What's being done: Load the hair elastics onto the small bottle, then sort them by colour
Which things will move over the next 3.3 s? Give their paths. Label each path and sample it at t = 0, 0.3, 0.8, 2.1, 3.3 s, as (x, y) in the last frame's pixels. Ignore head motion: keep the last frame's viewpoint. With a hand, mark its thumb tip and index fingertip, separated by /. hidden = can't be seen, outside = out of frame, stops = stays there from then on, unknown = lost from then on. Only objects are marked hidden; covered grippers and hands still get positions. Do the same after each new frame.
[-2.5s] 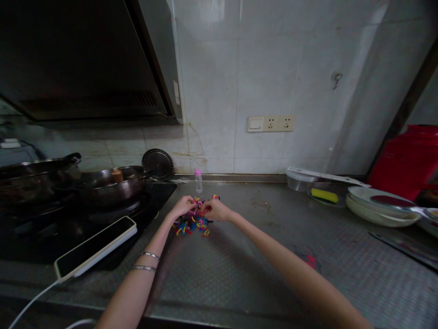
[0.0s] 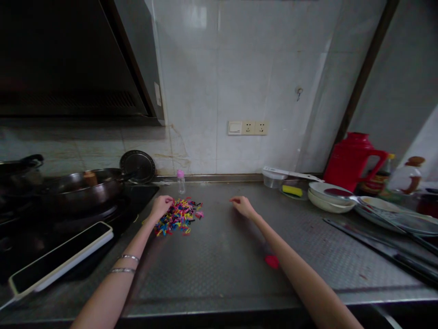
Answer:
left hand: (173, 202)/(174, 202) (172, 203)/(173, 203) (171, 202)/(172, 200) (213, 216)/(216, 215) (182, 200)/(184, 198)
right hand: (234, 203)/(229, 201) (234, 207)/(229, 205) (233, 209)/(227, 208) (246, 208)/(242, 206) (217, 214)/(218, 201)

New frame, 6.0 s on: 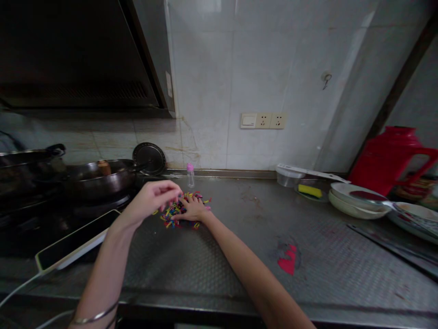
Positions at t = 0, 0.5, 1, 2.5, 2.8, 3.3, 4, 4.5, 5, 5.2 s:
pile of colourful hair elastics: (182, 209) (186, 207) (190, 209) (237, 204) (236, 204) (202, 205) (195, 204) (198, 206) (192, 208) (190, 212)
left hand: (168, 188)/(170, 188) (172, 198)/(173, 201) (190, 211)/(191, 199) (236, 189)/(236, 195) (233, 192)/(235, 196) (195, 192)/(196, 190) (192, 187)/(197, 191) (199, 188)/(201, 193) (191, 189)/(196, 193) (182, 187)/(187, 192)
right hand: (176, 219)/(179, 198) (171, 215)/(174, 209) (194, 190)/(194, 192) (240, 191)/(241, 191) (244, 191)/(242, 192) (213, 206)/(214, 194) (198, 191)/(197, 197) (199, 191)/(198, 197) (201, 193)/(197, 199) (202, 196)/(199, 198)

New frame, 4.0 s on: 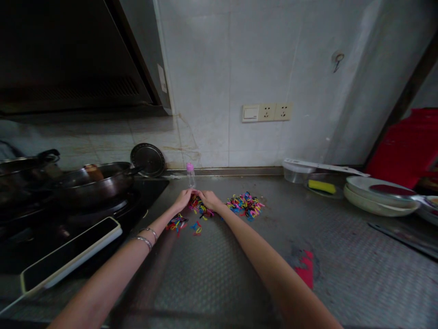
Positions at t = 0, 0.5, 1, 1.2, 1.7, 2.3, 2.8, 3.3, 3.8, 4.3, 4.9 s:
pile of colourful hair elastics: (196, 207) (200, 208) (193, 212) (190, 216) (190, 213) (191, 213) (194, 206) (239, 195) (243, 207) stops
left hand: (192, 188)/(198, 192) (200, 189)/(203, 194) (191, 190)/(197, 195) (181, 189)/(187, 194) (181, 200)/(185, 201) (187, 195)/(196, 194) (189, 195)/(196, 191) (224, 181)/(233, 179) (217, 175)/(219, 176) (176, 225)/(182, 219) (176, 235)/(182, 235)
right hand: (198, 192)/(198, 199) (200, 192)/(199, 198) (202, 195)/(197, 201) (203, 198)/(200, 200) (201, 195)/(198, 199) (195, 194)/(188, 199) (198, 193)/(191, 196) (247, 180)/(240, 179) (258, 178)/(255, 171) (203, 243)/(192, 225) (192, 236)/(187, 236)

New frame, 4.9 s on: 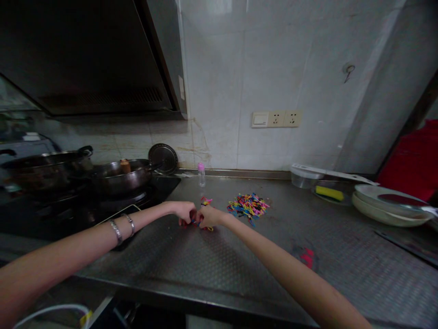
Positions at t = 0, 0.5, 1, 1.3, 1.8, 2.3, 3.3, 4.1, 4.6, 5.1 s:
left hand: (188, 224)/(193, 224) (214, 199)/(215, 196) (207, 198)/(207, 198) (210, 206)/(212, 199) (220, 203)/(222, 202) (205, 204)/(208, 203) (199, 209)/(196, 210) (224, 196)/(224, 199) (248, 202)/(236, 195) (240, 202)/(245, 196)
right hand: (202, 227)/(198, 226) (223, 198)/(218, 196) (238, 213)/(231, 209) (233, 225)/(226, 222) (238, 201)/(233, 197) (249, 200)/(244, 196) (205, 232)/(199, 229) (231, 208)/(225, 207) (250, 201)/(251, 196) (250, 201)/(244, 195)

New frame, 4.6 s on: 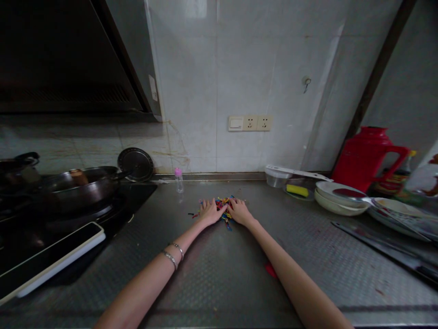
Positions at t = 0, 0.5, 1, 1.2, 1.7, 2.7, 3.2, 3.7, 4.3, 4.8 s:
left hand: (226, 207)/(214, 200) (218, 207)/(223, 201) (197, 204)/(203, 202) (193, 203)/(193, 203) (205, 209)/(207, 214) (208, 210)/(211, 213) (208, 213)/(209, 215) (204, 207)/(208, 207) (206, 207)/(211, 205) (213, 209)/(216, 201)
right hand: (227, 205)/(229, 200) (227, 205)/(222, 200) (231, 199)/(228, 198) (238, 193)/(235, 190) (243, 185)/(239, 183) (237, 189)/(235, 189) (237, 191)/(235, 191) (226, 199)/(227, 198) (219, 197)/(217, 193) (222, 211)/(220, 203)

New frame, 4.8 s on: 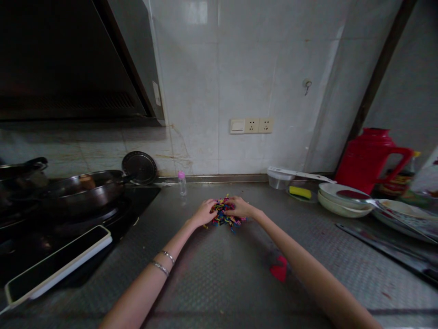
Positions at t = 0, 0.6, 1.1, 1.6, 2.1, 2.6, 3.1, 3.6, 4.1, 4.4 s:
small clear bottle with pink cap: (182, 184) (182, 184) (182, 184) (182, 184) (182, 184) (182, 184) (182, 183) (185, 181) (207, 176) (217, 176)
left hand: (217, 211)/(219, 204) (209, 200)/(211, 201) (215, 206)/(221, 204) (216, 213)/(223, 213) (187, 192)/(190, 188) (186, 186)/(176, 179) (187, 185)/(181, 182) (189, 183)/(186, 182) (211, 177)/(208, 176) (220, 179)/(217, 178)
right hand: (226, 213)/(224, 205) (237, 201)/(231, 199) (227, 202)/(225, 208) (230, 210)/(223, 207) (243, 198)/(241, 198) (242, 195)/(238, 201) (247, 196)/(244, 201) (246, 197)/(244, 201) (247, 197)/(246, 204) (246, 197)/(247, 205)

